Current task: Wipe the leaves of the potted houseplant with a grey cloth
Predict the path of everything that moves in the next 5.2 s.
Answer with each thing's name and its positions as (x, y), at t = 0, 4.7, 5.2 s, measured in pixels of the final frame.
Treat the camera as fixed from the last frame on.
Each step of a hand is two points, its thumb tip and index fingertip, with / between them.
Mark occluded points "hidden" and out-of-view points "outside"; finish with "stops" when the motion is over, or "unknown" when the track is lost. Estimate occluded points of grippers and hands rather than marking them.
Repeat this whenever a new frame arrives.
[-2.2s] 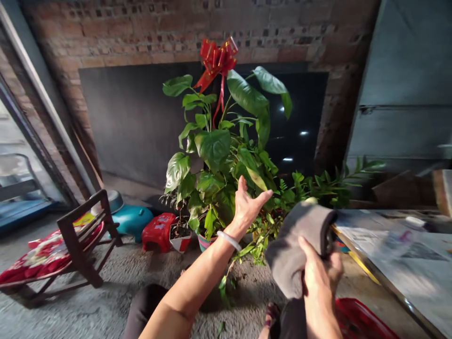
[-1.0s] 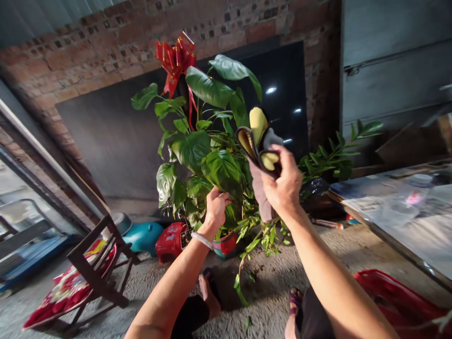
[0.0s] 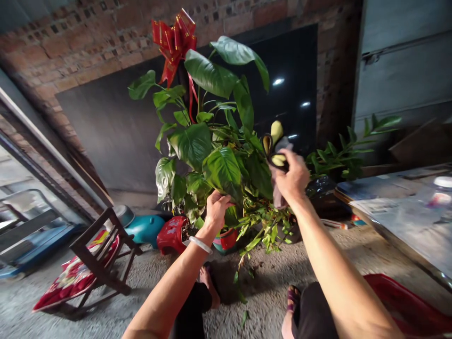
grey cloth with yellow lining: (278, 156) (309, 226) (295, 251)
right hand: (278, 173)/(276, 158) (303, 229)/(315, 213) (295, 247)/(296, 224)

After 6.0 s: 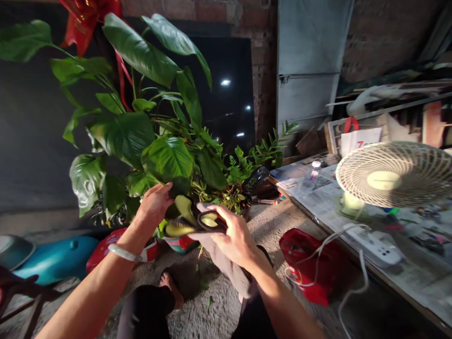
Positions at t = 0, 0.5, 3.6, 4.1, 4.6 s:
grey cloth with yellow lining: (206, 231) (210, 238) (183, 231) (196, 234) (197, 224)
left hand: (174, 183)/(169, 186) (171, 189)/(162, 195) (136, 191)/(129, 188) (118, 197)/(124, 191) (166, 193)/(164, 190)
right hand: (217, 230)/(203, 208) (215, 232)/(206, 215) (178, 217)/(180, 204) (192, 221)/(193, 211) (190, 209)/(193, 196)

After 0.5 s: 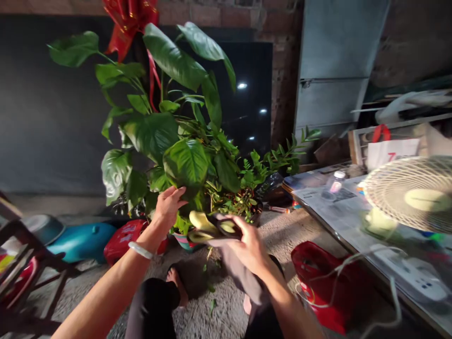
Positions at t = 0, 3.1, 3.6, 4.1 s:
grey cloth with yellow lining: (225, 240) (196, 229) (208, 234) (212, 224)
left hand: (189, 187)/(181, 192) (156, 186)/(150, 183) (140, 190)/(145, 185) (182, 191)/(180, 187)
right hand: (230, 235)/(221, 217) (193, 215)/(195, 203) (206, 221)/(206, 210) (206, 208)/(209, 196)

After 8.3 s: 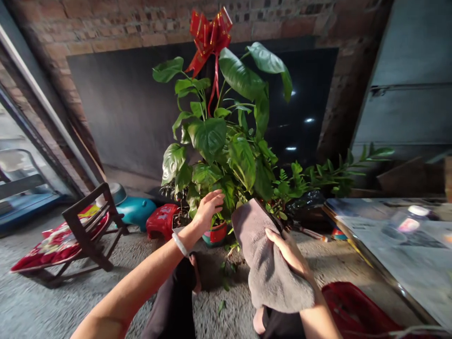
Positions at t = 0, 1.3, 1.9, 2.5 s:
grey cloth with yellow lining: (267, 256) (305, 221) (274, 182) (265, 196)
left hand: (225, 193)/(224, 191) (268, 207)/(267, 201) (262, 190)/(262, 187) (249, 189)/(251, 189)
right hand: (263, 227)/(261, 225) (305, 201)/(308, 198) (276, 185)/(275, 172) (266, 197)/(265, 184)

